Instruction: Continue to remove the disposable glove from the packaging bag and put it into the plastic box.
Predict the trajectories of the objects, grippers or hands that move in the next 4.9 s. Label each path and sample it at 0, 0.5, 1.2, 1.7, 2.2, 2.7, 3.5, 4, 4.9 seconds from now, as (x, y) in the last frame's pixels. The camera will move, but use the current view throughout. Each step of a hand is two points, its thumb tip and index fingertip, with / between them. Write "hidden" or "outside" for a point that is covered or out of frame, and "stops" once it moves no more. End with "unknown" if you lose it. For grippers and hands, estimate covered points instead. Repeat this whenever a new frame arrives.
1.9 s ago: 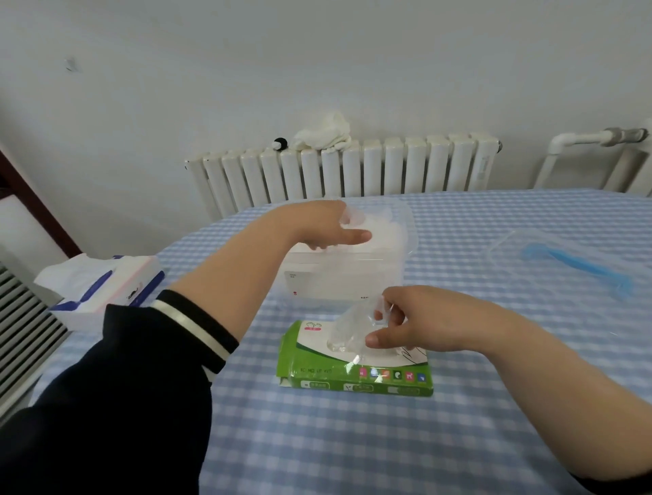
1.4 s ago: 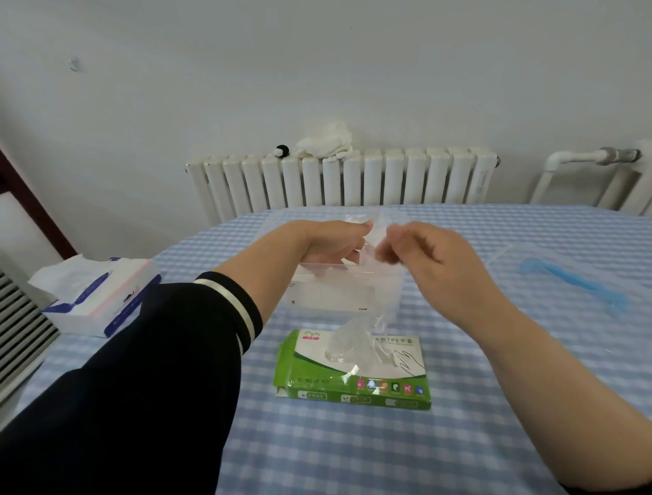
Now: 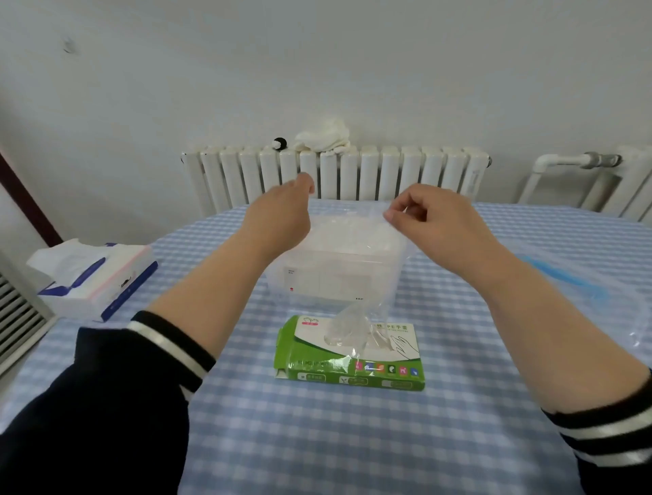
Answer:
clear disposable plastic glove: (349, 327) (365, 320) (370, 279) (356, 288) (361, 264) (341, 228) (333, 252) (344, 242) hidden
left hand: (291, 203)/(306, 187) (369, 320)/(355, 285) (365, 302)/(357, 288) (350, 241)/(363, 253) (332, 245)/(322, 220) (296, 203)/(298, 202) (312, 261)/(327, 251) (294, 267)/(311, 267) (363, 365)/(358, 306)
right hand: (384, 209)/(389, 219) (348, 327)/(355, 324) (390, 236)/(377, 252) (369, 266)/(376, 292) (389, 248)/(384, 250) (370, 210)/(374, 199) (338, 256)/(342, 250) (376, 237)/(382, 227) (354, 342)/(334, 337)

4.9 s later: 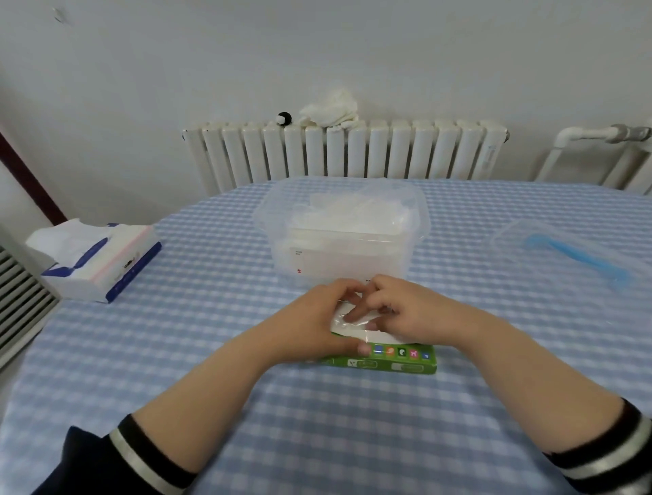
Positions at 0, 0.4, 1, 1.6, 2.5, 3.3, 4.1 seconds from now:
clear disposable plastic glove: hidden hidden (366, 319) (389, 268) (389, 278) (367, 217) (356, 213)
left hand: (373, 348)/(368, 288) (371, 354)/(364, 284) (369, 355)/(368, 281) (369, 355)/(359, 294) (389, 232)/(388, 165) (354, 172)/(346, 178) (312, 189)/(320, 185)
right hand: (363, 324)/(342, 319) (354, 321)/(355, 324) (358, 303)/(362, 311) (407, 218)/(384, 243) (401, 224)/(362, 266) (447, 209)/(434, 219) (419, 216)/(409, 218)

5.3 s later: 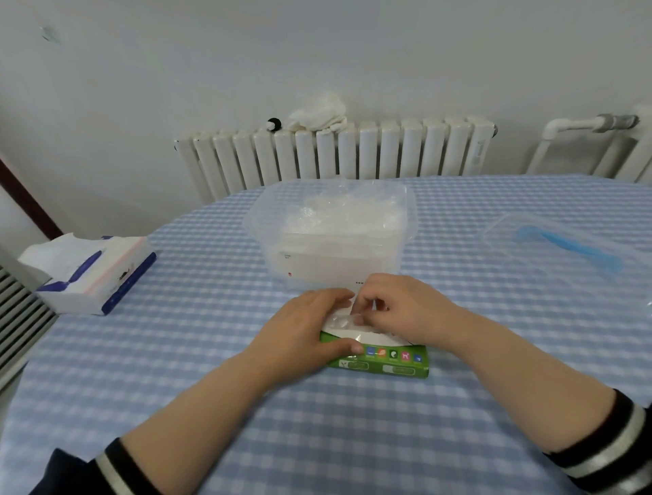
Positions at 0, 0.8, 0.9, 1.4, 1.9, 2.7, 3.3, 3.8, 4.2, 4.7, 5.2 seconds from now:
clear disposable plastic glove: (351, 314) (382, 284) (380, 284) (389, 258) (344, 214) (343, 217) (329, 212) (329, 212) hidden hidden hidden
clear disposable plastic glove: hidden hidden hidden hidden hidden hidden hidden (352, 314) (394, 254) (344, 262) (376, 203)
left hand: (364, 347)/(353, 292) (329, 271)/(346, 259) (350, 273)/(340, 230) (379, 182)/(374, 185) (308, 189)/(296, 178) (334, 217)/(332, 240) (369, 341)/(353, 295) (368, 356)/(356, 284) (365, 361)/(355, 294) (313, 227)/(343, 265) (337, 142)/(347, 147)
right hand: (349, 316)/(349, 315) (376, 217)/(377, 260) (373, 224)/(372, 264) (389, 227)/(374, 256) (392, 234)/(393, 252) (352, 325)/(350, 316) (345, 325)/(329, 321) (346, 303)/(354, 311) (413, 207)/(413, 205) (373, 247)/(364, 209) (452, 214)/(425, 200)

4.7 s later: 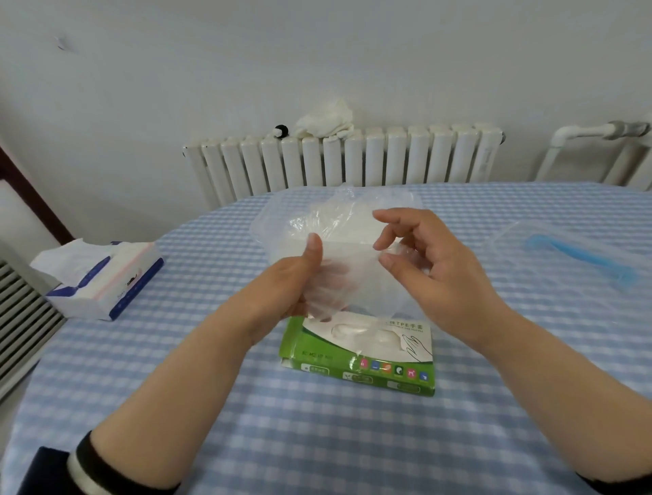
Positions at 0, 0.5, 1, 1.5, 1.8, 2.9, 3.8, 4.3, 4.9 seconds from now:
clear disposable plastic glove: (351, 270) (384, 211) (353, 220) (357, 223) (363, 227) (349, 219) (349, 219) hidden hidden
clear disposable plastic glove: hidden hidden hidden hidden hidden hidden (360, 328) (389, 289) (369, 266)
left hand: (321, 236)/(351, 274) (346, 150)/(356, 155) (302, 198)/(305, 190) (358, 212)/(366, 234) (368, 199)/(365, 235) (373, 354)/(357, 306) (372, 353)/(362, 316) (371, 358)/(357, 323) (359, 199)/(379, 220)
right hand: (382, 256)/(373, 218) (463, 224)/(435, 210) (383, 283)/(357, 278) (367, 305)/(346, 295) (359, 333)/(346, 313) (355, 332)/(362, 333) (352, 312)/(354, 318) (427, 218)/(412, 227) (376, 253)/(373, 244)

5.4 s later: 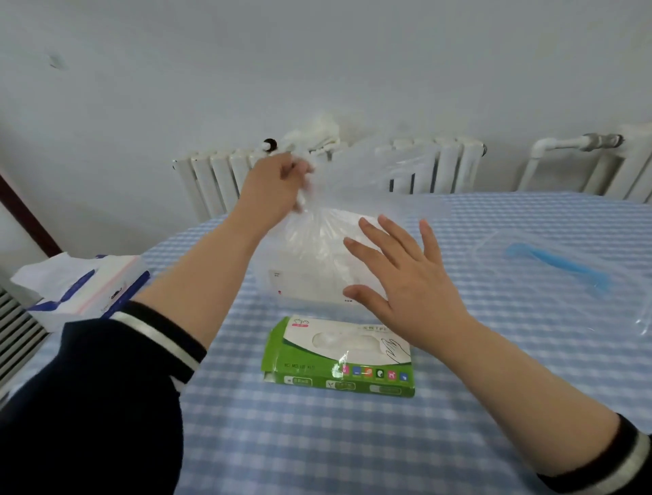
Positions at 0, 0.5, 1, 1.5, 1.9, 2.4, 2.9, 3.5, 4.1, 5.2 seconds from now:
clear disposable plastic glove: (341, 204) (339, 222) (345, 227) (351, 233) (342, 234) (342, 234) hidden hidden hidden hidden
clear disposable plastic glove: hidden hidden hidden hidden hidden hidden (358, 277) (359, 280) (346, 198) (342, 227)
left hand: (297, 168)/(310, 177) (283, 211)/(280, 197) (348, 245)/(349, 226) (332, 246)/(334, 248) (324, 188)/(336, 183) (355, 372)/(351, 307) (356, 375)/(343, 318) (334, 246)/(348, 259) (304, 178)/(316, 145) (328, 235)/(332, 241)
right hand: (345, 280)/(349, 243) (355, 269)/(355, 256) (338, 284)/(339, 289) (342, 346)/(330, 339) (337, 337)/(323, 334) (335, 332)/(335, 336) (388, 233)/(389, 239) (373, 247)/(373, 243) (358, 259)/(362, 220) (345, 282)/(344, 285)

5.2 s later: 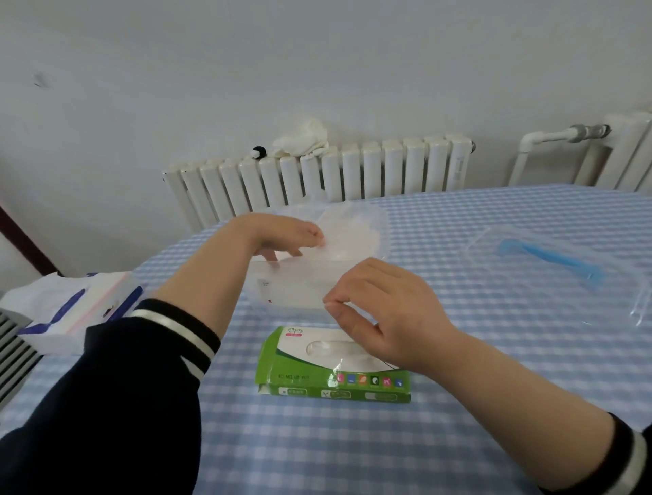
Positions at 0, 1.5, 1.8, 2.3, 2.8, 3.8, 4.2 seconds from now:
clear disposable plastic glove: (331, 233) (304, 235) (304, 235) hidden hidden hidden hidden
clear disposable plastic glove: hidden hidden (325, 337) (360, 295) (378, 279) (327, 232) (315, 235)
left hand: (318, 242)/(322, 247) (342, 382)/(322, 324) (343, 378)/(320, 324) (345, 382)/(323, 324) (368, 250)/(343, 184) (276, 214)/(261, 200) (258, 202)/(254, 192)
right hand: (332, 291)/(332, 293) (329, 337)/(330, 344) (329, 318)/(328, 330) (376, 243)/(369, 250) (369, 245)/(356, 246) (414, 208)/(381, 237) (384, 227)/(365, 255)

